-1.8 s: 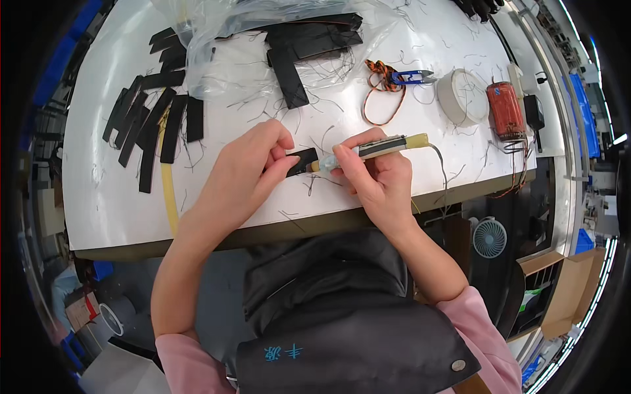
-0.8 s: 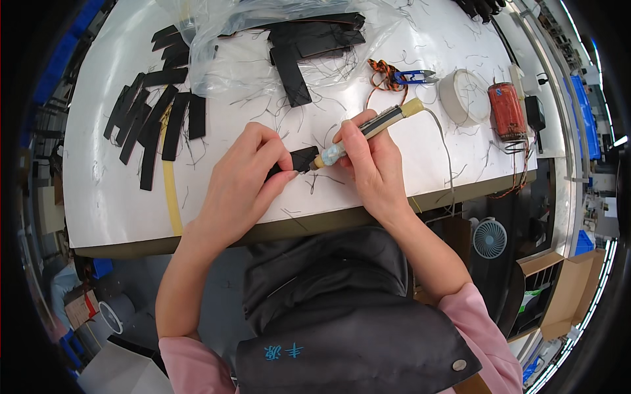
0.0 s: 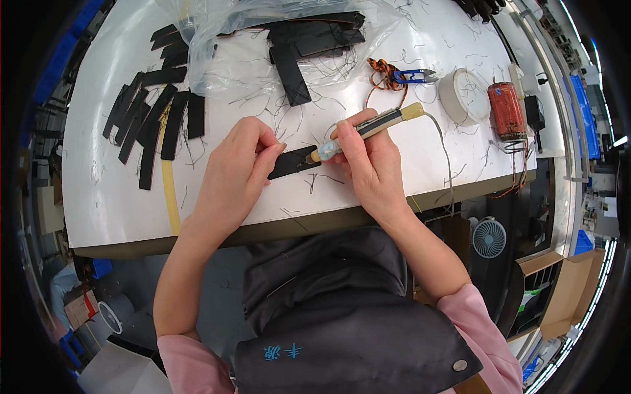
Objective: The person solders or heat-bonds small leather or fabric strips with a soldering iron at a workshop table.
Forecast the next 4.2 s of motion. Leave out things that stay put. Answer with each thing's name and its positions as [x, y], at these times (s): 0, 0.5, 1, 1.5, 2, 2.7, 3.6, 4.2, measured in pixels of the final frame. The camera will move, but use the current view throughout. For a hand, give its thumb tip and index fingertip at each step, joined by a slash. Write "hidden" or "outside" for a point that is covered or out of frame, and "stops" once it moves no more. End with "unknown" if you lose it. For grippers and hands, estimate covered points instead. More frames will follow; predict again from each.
soldering iron with taped handle: [363, 131] [361, 133] [362, 129] [361, 129] [398, 123] [382, 128] [420, 127] [405, 134]
black leather strip: [284, 164] [282, 165] [285, 165] [285, 164] [288, 162] [307, 159] [233, 147] [189, 141]
black leather strip: [290, 75] [290, 75] [290, 75] [290, 75] [290, 75] [290, 75] [295, 70] [301, 159]
left hand: [273, 149]/[269, 150] [272, 146]/[269, 146] [282, 151]/[279, 148] [280, 144]/[277, 142] [302, 154]/[301, 141] [299, 141]/[294, 141] [280, 86]/[308, 63] [302, 168]/[306, 138]
right hand: [340, 127]/[336, 137] [336, 129]/[333, 140] [339, 124]/[333, 133] [337, 125]/[334, 133] [389, 110]/[377, 120] [361, 123]/[358, 130] [426, 115]/[402, 117] [393, 123]/[386, 130]

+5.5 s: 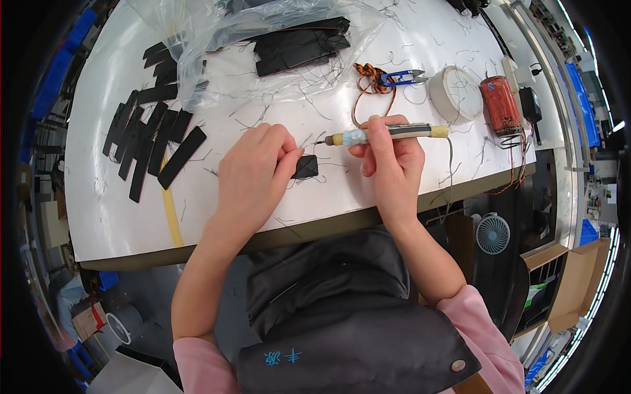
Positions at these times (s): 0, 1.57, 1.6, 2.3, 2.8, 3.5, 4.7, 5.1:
soldering iron with taped handle: [385, 134] [412, 134] [413, 135] [403, 149] [381, 155] [402, 149] [375, 137] [372, 139]
black leather strip: [299, 168] [298, 163] [301, 165] [277, 169] [277, 168] [277, 160] [293, 166] [288, 174]
left hand: [290, 150]/[285, 150] [305, 155]/[298, 152] [311, 159]/[304, 155] [300, 223]/[298, 203] [298, 213]/[308, 181] [253, 180]/[261, 156] [291, 143]/[281, 147] [287, 144]/[279, 146]
right hand: [372, 122]/[365, 128] [403, 121]/[393, 129] [409, 120]/[398, 129] [392, 139]/[387, 141] [354, 152]/[355, 156] [392, 138]/[386, 142] [354, 130]/[352, 134] [348, 134]/[348, 136]

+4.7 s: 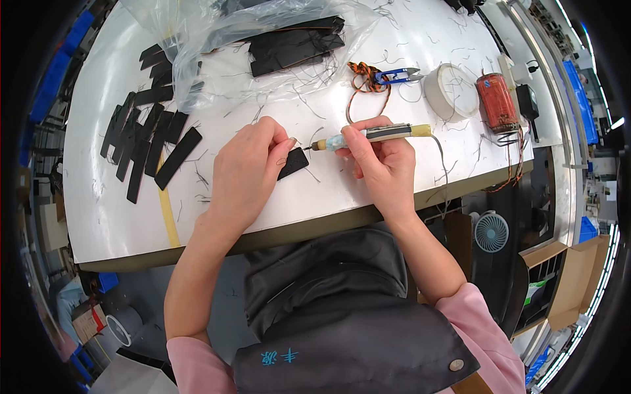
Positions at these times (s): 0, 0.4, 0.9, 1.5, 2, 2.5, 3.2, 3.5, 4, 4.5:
soldering iron with taped handle: [369, 136] [366, 137] [380, 127] [367, 133] [362, 135] [350, 139] [385, 129] [390, 141] [375, 150] [383, 147]
left hand: [285, 143]/[275, 147] [282, 144]/[273, 146] [281, 147]/[273, 150] [275, 153]/[271, 159] [273, 152]/[269, 159] unknown
right hand: [347, 129]/[346, 133] [342, 132]/[342, 135] [367, 115]/[358, 127] [349, 125]/[344, 134] [338, 134]/[339, 136] [322, 142]/[324, 146] [370, 119]/[362, 126] [376, 132]/[370, 139] [353, 144]/[352, 149] [357, 143]/[356, 146]

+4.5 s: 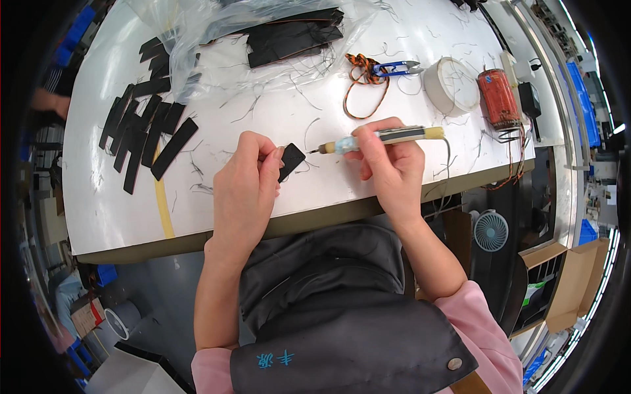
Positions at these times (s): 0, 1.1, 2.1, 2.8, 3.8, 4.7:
soldering iron with taped handle: [380, 139] [394, 141] [416, 144] [368, 130] [360, 136] [362, 139]
black leather strip: [285, 165] [282, 167] [157, 135] stops
black leather strip: hidden hidden [292, 74] [265, 153] [278, 168] [262, 169]
black leather strip: hidden hidden [311, 67] [304, 109] [325, 104] [325, 104]
left hand: [276, 153]/[272, 157] [264, 178]/[269, 150] [265, 88]/[259, 83] [272, 162]/[268, 137] [277, 145]/[264, 149] [265, 140]/[262, 143]
right hand: [354, 134]/[352, 138] [395, 127]/[378, 136] [415, 132]/[401, 137] [370, 115]/[346, 129] [340, 130]/[337, 136] [340, 132]/[335, 138]

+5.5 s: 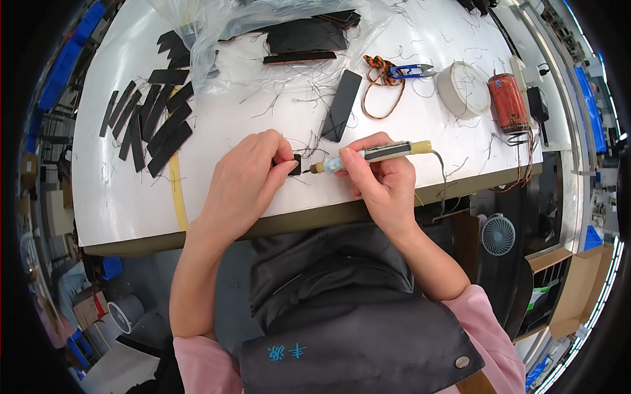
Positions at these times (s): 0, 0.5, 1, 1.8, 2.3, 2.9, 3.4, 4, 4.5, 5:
soldering iron with taped handle: [369, 156] [367, 155] [367, 155] [351, 134] [342, 139] [351, 136] [348, 135] [346, 135] [371, 135] [346, 129]
black leather strip: [293, 165] [296, 164] [296, 165] [284, 164] [279, 165] [286, 168] [274, 169] [273, 169] [276, 170] [276, 174]
left hand: [289, 164]/[279, 160] [287, 165]/[283, 160] [288, 164]/[282, 159] [278, 173]/[271, 163] [272, 167]/[264, 163] [281, 155]/[274, 150] [272, 143]/[265, 147] [271, 142]/[266, 145] [275, 166]/[265, 151] [272, 154]/[263, 153]
right hand: [342, 153]/[344, 155] [339, 154]/[342, 156] [338, 155]/[342, 155] [331, 128]/[327, 143] [314, 141]/[315, 150] [334, 126]/[327, 141] [323, 134]/[322, 137] [321, 133]/[318, 141] [366, 123]/[351, 130] [331, 121]/[323, 135]

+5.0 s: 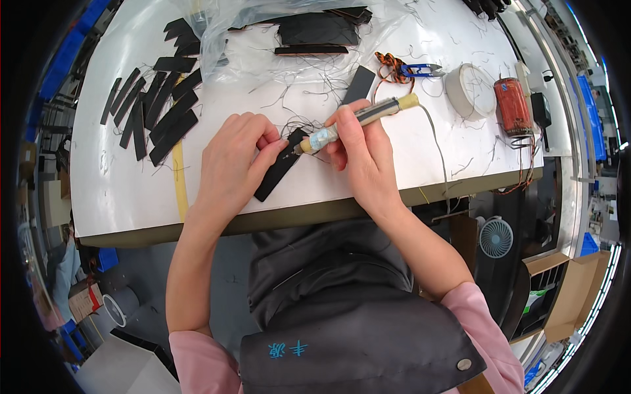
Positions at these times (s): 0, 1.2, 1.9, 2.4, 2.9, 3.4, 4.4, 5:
soldering iron with taped handle: [355, 121] [351, 108] [401, 124] [359, 140] [349, 142] [351, 128] [341, 133] [364, 125]
left hand: [276, 144]/[267, 143] [269, 128]/[257, 128] [273, 181]/[265, 160] [276, 162]/[269, 158] [272, 155]/[262, 156] [272, 143]/[263, 148] [274, 142]/[266, 148] [275, 128]/[265, 135]
right hand: [341, 111]/[331, 126] [332, 101]/[323, 111] [405, 109]/[384, 119] [340, 134]/[335, 140] [320, 144]/[323, 146] [336, 117]/[329, 129] [313, 135]/[316, 137] [341, 120]/[342, 126]

